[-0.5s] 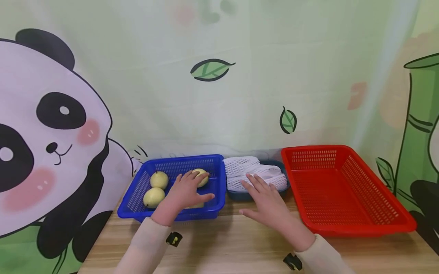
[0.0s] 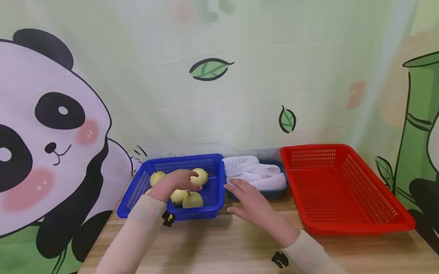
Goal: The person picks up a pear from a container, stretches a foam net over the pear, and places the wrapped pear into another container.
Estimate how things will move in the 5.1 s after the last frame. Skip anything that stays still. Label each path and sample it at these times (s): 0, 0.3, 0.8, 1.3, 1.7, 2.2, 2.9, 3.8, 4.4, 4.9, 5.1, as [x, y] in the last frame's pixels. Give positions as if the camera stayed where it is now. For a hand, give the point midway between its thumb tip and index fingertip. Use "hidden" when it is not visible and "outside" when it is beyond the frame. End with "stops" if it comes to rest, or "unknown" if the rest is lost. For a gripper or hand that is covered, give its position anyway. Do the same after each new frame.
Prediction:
yellow pear: [193, 201] [193, 201] [193, 201] [193, 201] [193, 201] [193, 201] [196, 201] [197, 192] [194, 187] [216, 196] [228, 207]
left hand: [199, 179] [199, 176] [197, 181] [198, 181] [197, 184] [197, 189] [196, 189] [200, 182] [196, 179] [212, 189] [223, 200]
right hand: [224, 193] [219, 198] [213, 204] [212, 202] [212, 202] [212, 203] [212, 204] [211, 203] [215, 202] [243, 205] [254, 210]

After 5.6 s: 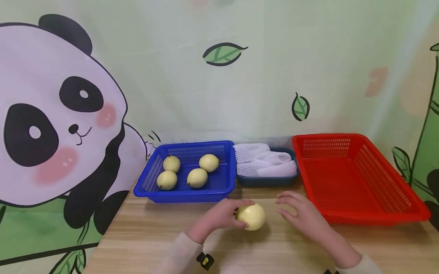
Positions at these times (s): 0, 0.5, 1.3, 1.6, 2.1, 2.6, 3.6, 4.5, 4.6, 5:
left hand: [246, 209] [250, 212] [248, 213] [248, 212] [247, 212] [243, 203] [244, 222] [243, 224] [243, 223] [242, 220]
right hand: [270, 201] [272, 202] [269, 206] [269, 205] [270, 206] [272, 197] [257, 149] [256, 146] [257, 144] [264, 142]

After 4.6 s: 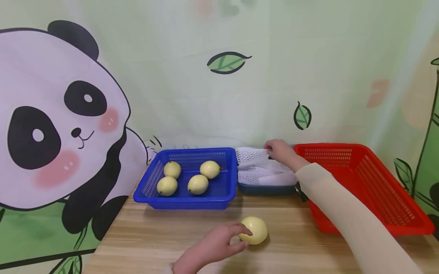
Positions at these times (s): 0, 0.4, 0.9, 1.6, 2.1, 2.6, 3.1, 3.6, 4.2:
white foam net sleeve: [252, 156] [256, 154] [261, 183] [258, 205] [255, 196] [260, 183] [263, 188] [268, 208] [267, 215]
left hand: [244, 232] [244, 228] [238, 201] [243, 195] [238, 185] [245, 183] [247, 193] [251, 211] [250, 221]
right hand: [259, 151] [266, 149] [272, 173] [269, 187] [265, 187] [265, 190] [268, 194] [269, 218] [267, 224]

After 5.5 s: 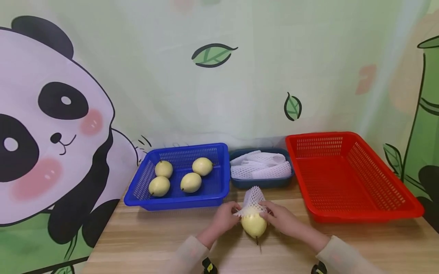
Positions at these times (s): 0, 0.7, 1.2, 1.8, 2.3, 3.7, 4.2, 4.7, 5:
yellow pear: [254, 223] [260, 219] [261, 224] [257, 224] [258, 217] [261, 207] [259, 204] stops
white foam net sleeve: [253, 202] [258, 196] [259, 200] [256, 210] [258, 211] [261, 210] [260, 207] [258, 208] [256, 209]
left hand: [235, 209] [242, 201] [242, 207] [242, 222] [243, 215] [247, 216] [243, 213] [231, 211] [225, 205]
right hand: [253, 204] [266, 196] [269, 201] [262, 217] [260, 215] [266, 212] [265, 196] [247, 195] [247, 198]

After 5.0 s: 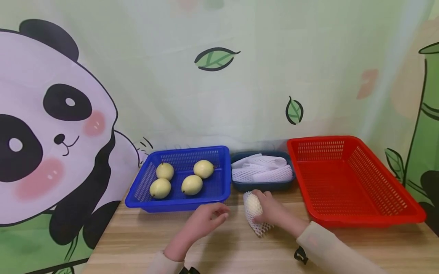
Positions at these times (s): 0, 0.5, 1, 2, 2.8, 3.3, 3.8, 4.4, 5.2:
yellow pear: [257, 208] [258, 207] [263, 189] [299, 136] [331, 143] [336, 157] [340, 162] [338, 161] [345, 164]
white foam net sleeve: [257, 212] [257, 212] [261, 195] [298, 140] [331, 147] [335, 161] [340, 164] [338, 165] [345, 168]
left hand: [226, 208] [224, 207] [231, 204] [264, 193] [306, 209] stops
right hand: [248, 201] [249, 201] [256, 186] [291, 136] [321, 143] [324, 156] [331, 164] [326, 164] unknown

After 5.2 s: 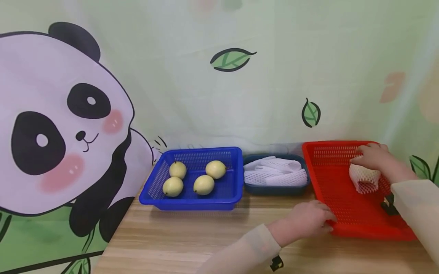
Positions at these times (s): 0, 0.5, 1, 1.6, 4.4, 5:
left hand: [322, 219] [319, 214] [281, 208] [224, 176] unknown

